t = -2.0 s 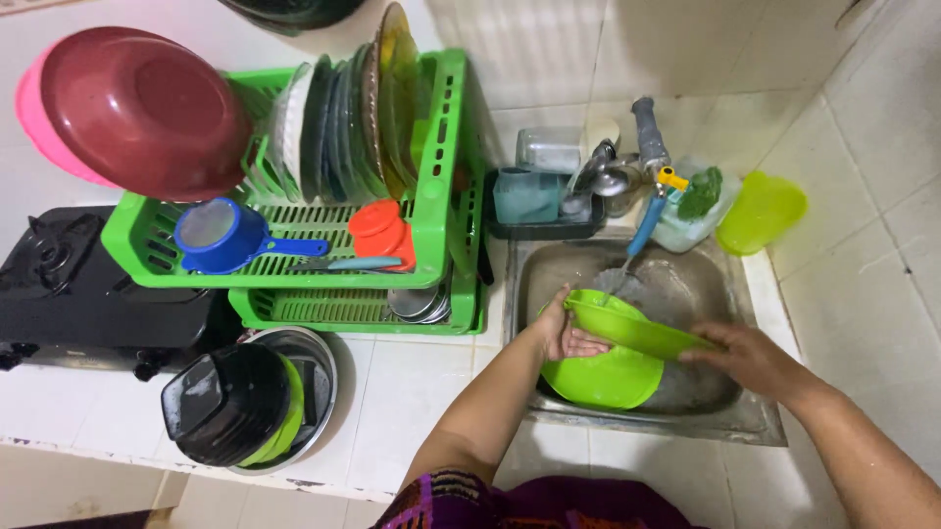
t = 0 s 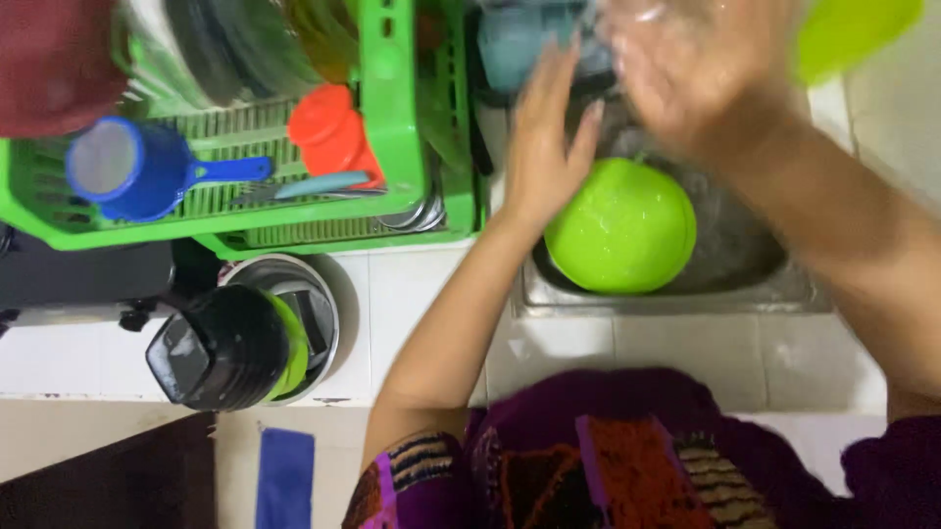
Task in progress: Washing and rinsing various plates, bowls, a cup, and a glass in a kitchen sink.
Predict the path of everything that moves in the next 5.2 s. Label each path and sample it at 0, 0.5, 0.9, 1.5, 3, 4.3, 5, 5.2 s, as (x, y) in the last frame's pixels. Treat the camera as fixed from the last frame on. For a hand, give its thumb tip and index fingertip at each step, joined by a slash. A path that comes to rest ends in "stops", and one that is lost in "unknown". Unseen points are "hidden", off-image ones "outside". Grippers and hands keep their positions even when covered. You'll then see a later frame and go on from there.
lime green plastic plate: (620, 225) (615, 228) (634, 224) (643, 201) (642, 163) (646, 170) (659, 191) (669, 184)
left hand: (592, 118)/(566, 57) (559, 260)/(534, 235) (554, 239)/(552, 242) (579, 205)/(574, 193) (573, 135)/(592, 145) (568, 143)/(588, 151) (599, 143)/(596, 129) (642, 175)/(632, 143)

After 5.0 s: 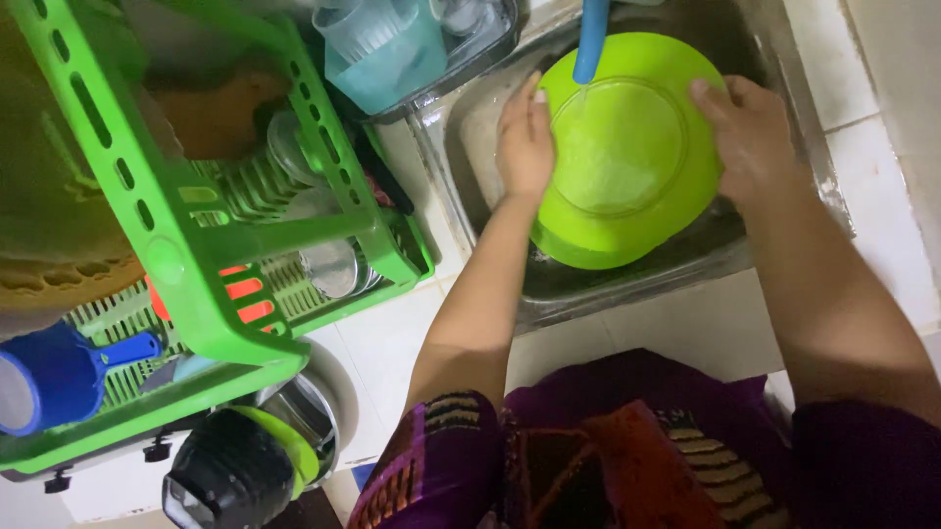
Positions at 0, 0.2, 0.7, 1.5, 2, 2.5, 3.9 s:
lime green plastic plate: (629, 143) (641, 127) (642, 145) (598, 163) (606, 165) (577, 123) (581, 115)
left hand: (540, 101)/(534, 79) (604, 126)/(581, 87) (588, 120)/(559, 90) (510, 143)/(546, 134) (521, 139)/(559, 134) (481, 139)/(523, 122) (481, 136)/(524, 120)
right hand: (693, 85)/(683, 90) (719, 99)/(705, 105) (727, 151)/(705, 153) (533, 129)/(521, 98) (576, 72)/(573, 50) (582, 205)/(581, 159) (574, 192)/(569, 149)

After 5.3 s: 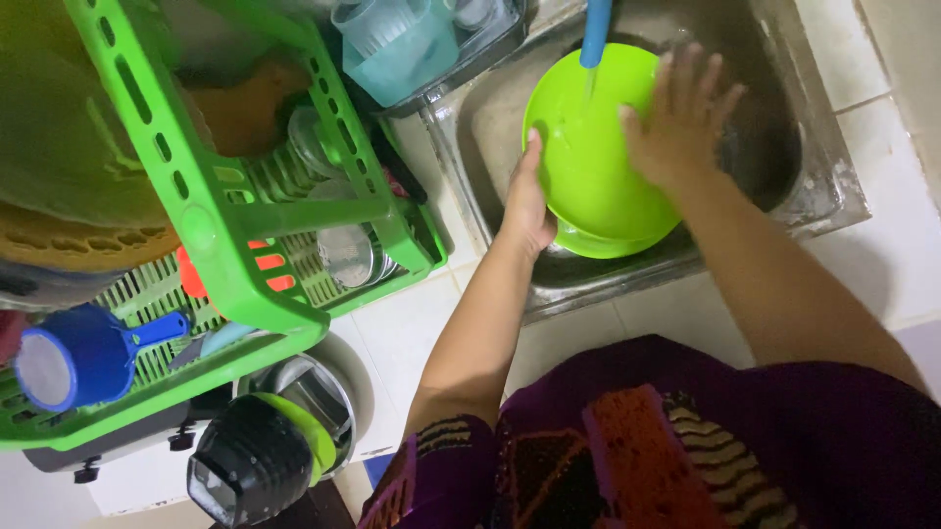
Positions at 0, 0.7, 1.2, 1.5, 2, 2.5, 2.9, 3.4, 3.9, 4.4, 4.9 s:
lime green plastic plate: (606, 141) (612, 140) (625, 125) (638, 112) (645, 157) (621, 168) (582, 134) (614, 151) (594, 140) (600, 146) (603, 151)
left hand: (531, 131)/(561, 129) (516, 139)/(552, 136) (537, 123)/(524, 113) (642, 159)/(601, 114) (581, 141)/(558, 96) (516, 142)/(541, 136) (476, 142)/(513, 132) (499, 147)/(532, 140) (486, 146)/(517, 141) (489, 152)/(521, 143) (491, 152)/(526, 146)
right hand: (621, 114)/(666, 60) (550, 143)/(532, 95) (694, 78)/(688, 68) (719, 94)/(711, 80) (733, 153)/(735, 135) (592, 127)/(630, 65) (564, 232)/(537, 200) (547, 143)/(555, 84) (621, 182)/(611, 131) (542, 162)/(529, 114) (550, 126)/(561, 69)

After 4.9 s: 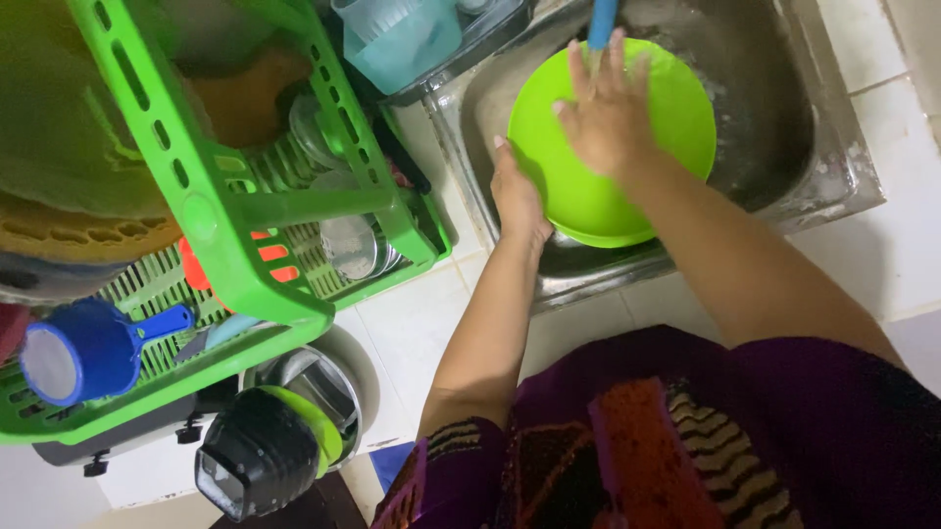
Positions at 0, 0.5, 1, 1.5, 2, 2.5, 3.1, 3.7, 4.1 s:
lime green plastic plate: (612, 138) (595, 128) (623, 139) (647, 127) (676, 124) (610, 123) (606, 120) (633, 105) (688, 137)
left hand: (498, 139)/(532, 134) (487, 137)/(521, 127) (498, 133)/(532, 125) (526, 105)/(570, 106) (576, 111)/(598, 114) (515, 117)/(558, 116) (506, 113)/(549, 110) (518, 126)/(567, 120) (570, 105)/(634, 121)
right hand: (558, 113)/(570, 53) (633, 166)/(616, 118) (560, 105)/(594, 39) (680, 226)/(611, 198) (747, 55)/(757, 50) (566, 104)/(555, 72) (545, 121)/(535, 74) (701, 65)/(752, 12) (744, 125)/(771, 99)

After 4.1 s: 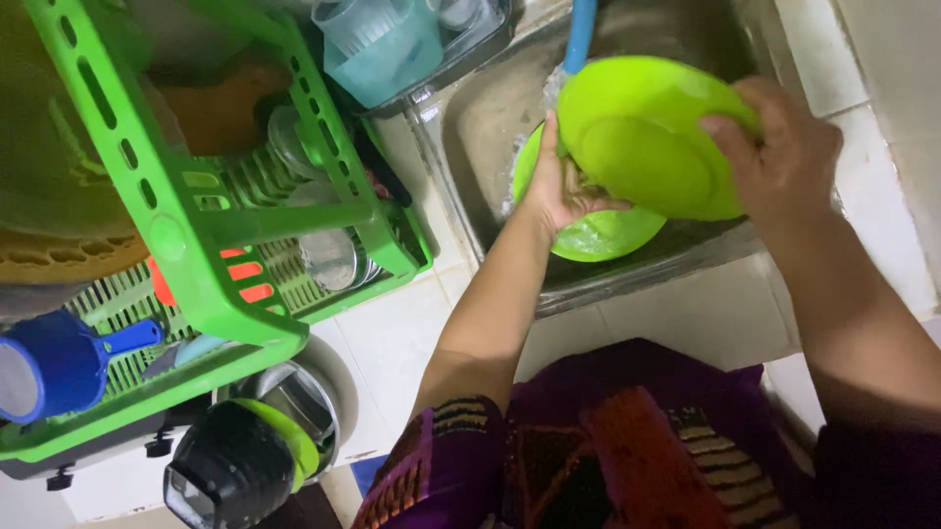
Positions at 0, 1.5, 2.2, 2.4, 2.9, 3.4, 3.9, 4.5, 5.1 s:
lime green plastic plate: (657, 140) (595, 156) hidden hidden hidden hidden hidden hidden hidden
lime green plastic bowl: (591, 217) (591, 217) (591, 217) (591, 217) (591, 217) (591, 217) (556, 136) (576, 124) (561, 127)
left hand: (545, 109)/(607, 126) (497, 98)/(547, 111) unknown
right hand: (708, 127)/(732, 103) (643, 211)/(618, 172) unknown

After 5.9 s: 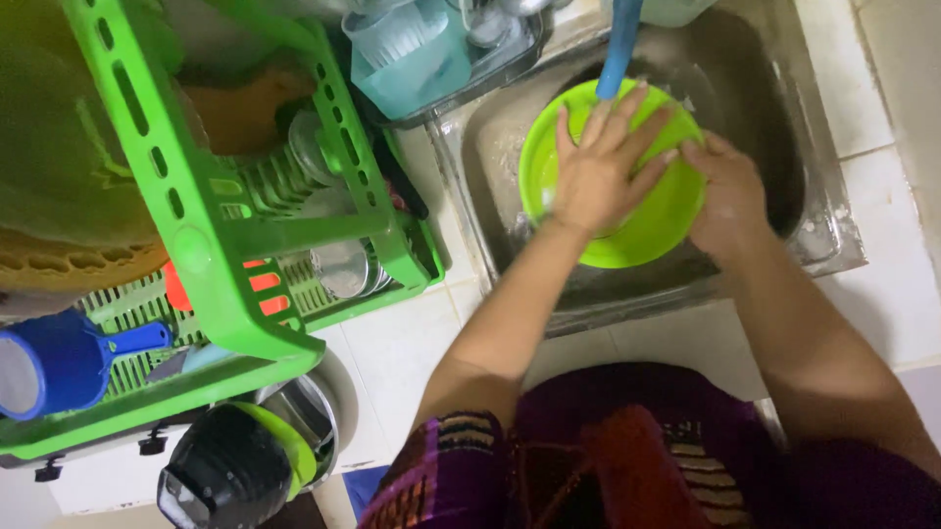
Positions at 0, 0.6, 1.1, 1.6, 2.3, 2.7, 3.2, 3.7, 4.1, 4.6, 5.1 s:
lime green plastic bowl: (613, 173) (601, 151) (600, 140) (606, 153) (591, 144) (604, 148) (614, 155) (595, 133) (597, 143) (636, 167) (666, 137)
left hand: (668, 161)/(664, 110) (526, 128)/(545, 142) (520, 124)/(540, 131) (518, 118)/(551, 115) (504, 132)/(530, 125) (518, 126)/(545, 122) (529, 120)/(562, 119) (493, 120)/(522, 115) (503, 124)/(528, 117) (549, 118)/(574, 122) (588, 115)/(608, 118)
right hand: (687, 145)/(671, 130) (640, 71)/(639, 63) (586, 92)/(589, 68) (573, 110)/(570, 93) (647, 122)/(678, 80) (566, 128)/(553, 103) (587, 86)/(590, 61) (611, 212)/(620, 159) (585, 101)/(625, 58) (624, 124)/(648, 64) (652, 181)/(659, 180)

